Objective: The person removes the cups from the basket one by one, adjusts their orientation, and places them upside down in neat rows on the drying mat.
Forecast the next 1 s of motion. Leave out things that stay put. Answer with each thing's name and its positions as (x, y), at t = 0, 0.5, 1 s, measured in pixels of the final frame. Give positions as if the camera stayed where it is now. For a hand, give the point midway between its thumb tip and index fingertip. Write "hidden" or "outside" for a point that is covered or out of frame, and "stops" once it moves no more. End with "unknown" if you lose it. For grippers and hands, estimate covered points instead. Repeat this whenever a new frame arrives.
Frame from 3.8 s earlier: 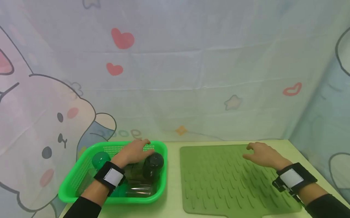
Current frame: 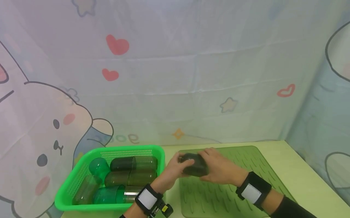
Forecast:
left hand: (194, 153) (191, 152) (175, 147)

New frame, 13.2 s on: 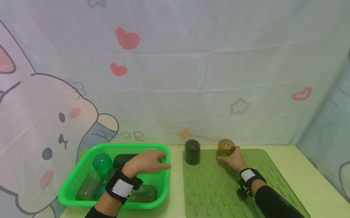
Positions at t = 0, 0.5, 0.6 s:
left hand: (174, 160) (171, 155) (169, 153)

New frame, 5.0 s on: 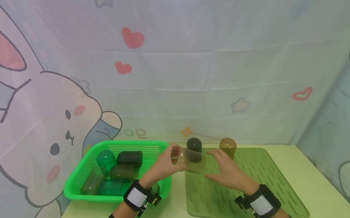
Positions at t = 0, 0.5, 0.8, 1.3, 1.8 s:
pale pink transparent plastic cup: (190, 160) (195, 161) (196, 160) (197, 162) (200, 164)
left hand: (188, 152) (195, 153) (195, 153) (197, 154) (200, 155)

